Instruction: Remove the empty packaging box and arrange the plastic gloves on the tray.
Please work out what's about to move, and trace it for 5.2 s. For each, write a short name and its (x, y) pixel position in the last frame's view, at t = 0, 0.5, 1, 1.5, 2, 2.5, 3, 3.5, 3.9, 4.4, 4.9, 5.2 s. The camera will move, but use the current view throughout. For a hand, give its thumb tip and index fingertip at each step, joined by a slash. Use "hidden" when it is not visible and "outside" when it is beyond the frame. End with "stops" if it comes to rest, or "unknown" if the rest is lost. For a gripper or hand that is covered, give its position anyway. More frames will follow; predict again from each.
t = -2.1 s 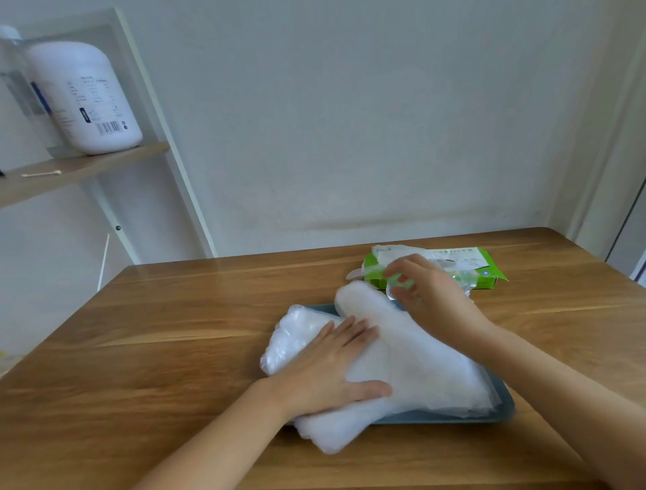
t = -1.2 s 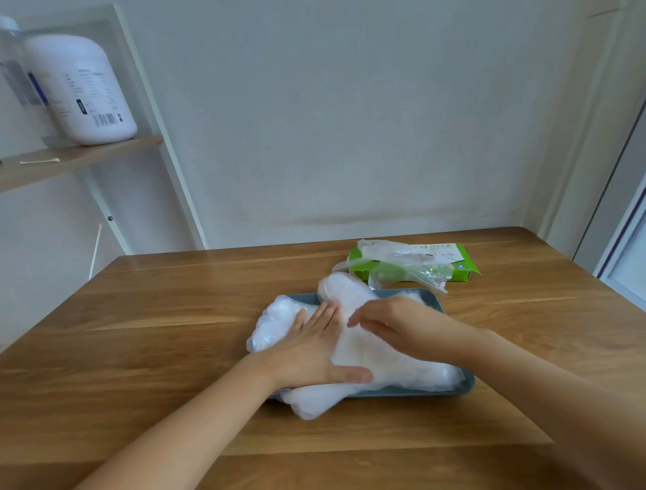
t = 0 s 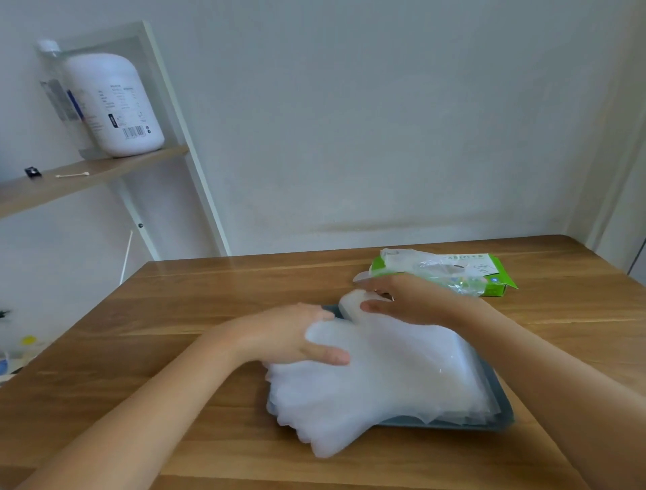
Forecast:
clear plastic glove: (424, 269) (424, 269) (445, 273) (455, 245) (363, 304) (357, 346) (370, 351) (378, 349) (374, 353) (369, 359) (382, 357) (381, 354)
left hand: (352, 357)/(344, 322) (415, 286)/(410, 262) (458, 290)/(442, 254) (417, 223)/(429, 226) (336, 299)/(334, 296) (301, 313)/(298, 322) (312, 323)/(300, 333) (350, 292)/(346, 309) (343, 295)/(345, 312) (331, 292)/(325, 283) (390, 365)/(374, 325) (388, 368)/(365, 317)
right hand: (361, 302)/(355, 287) (442, 307)/(433, 267) (470, 269)/(464, 267) (493, 205)/(491, 213) (407, 250)/(414, 270) (408, 301)/(411, 307) (420, 318)/(419, 322) (433, 318)/(437, 319) (437, 324)/(433, 333) (435, 324)/(432, 331) (435, 360)/(411, 315) (400, 336)/(401, 293)

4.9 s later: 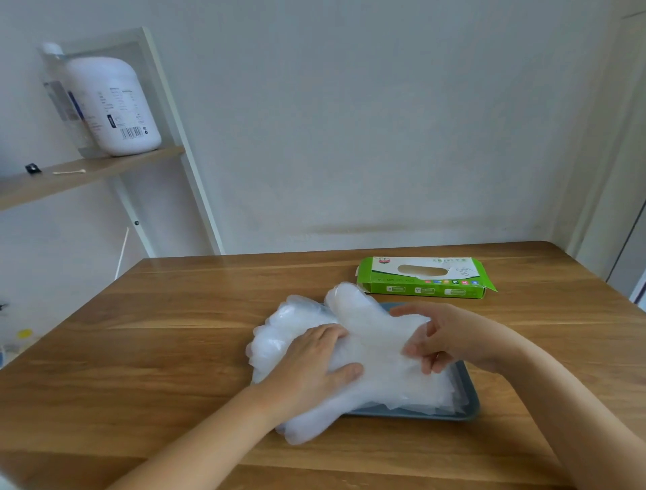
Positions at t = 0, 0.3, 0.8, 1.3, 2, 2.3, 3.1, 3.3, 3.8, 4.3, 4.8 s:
green and white glove box: (424, 276) (424, 276) (424, 276) (424, 276) (424, 276) (424, 276) (424, 276) (424, 276) (419, 275) (373, 221) (168, 378)
clear plastic glove: (358, 354) (356, 350) (346, 352) (344, 350) (343, 351) (346, 357) stops
left hand: (366, 360)/(354, 323) (365, 364)/(346, 316) (365, 366)/(338, 311) (346, 336)/(345, 299) (337, 319)/(330, 284) (351, 364)/(338, 314) (349, 372)/(326, 316) (338, 366)/(318, 319) (334, 366)/(318, 319) (265, 276)/(269, 276) (115, 379)/(172, 335)
right hand: (408, 356)/(389, 314) (377, 333)/(380, 293) (362, 316)/(350, 295) (340, 298)/(338, 299) (350, 298)/(338, 281) (365, 271)/(356, 258) (348, 367)/(351, 319) (363, 366)/(369, 320) (432, 293)/(435, 277) (402, 244)/(408, 232) (243, 316)/(198, 309)

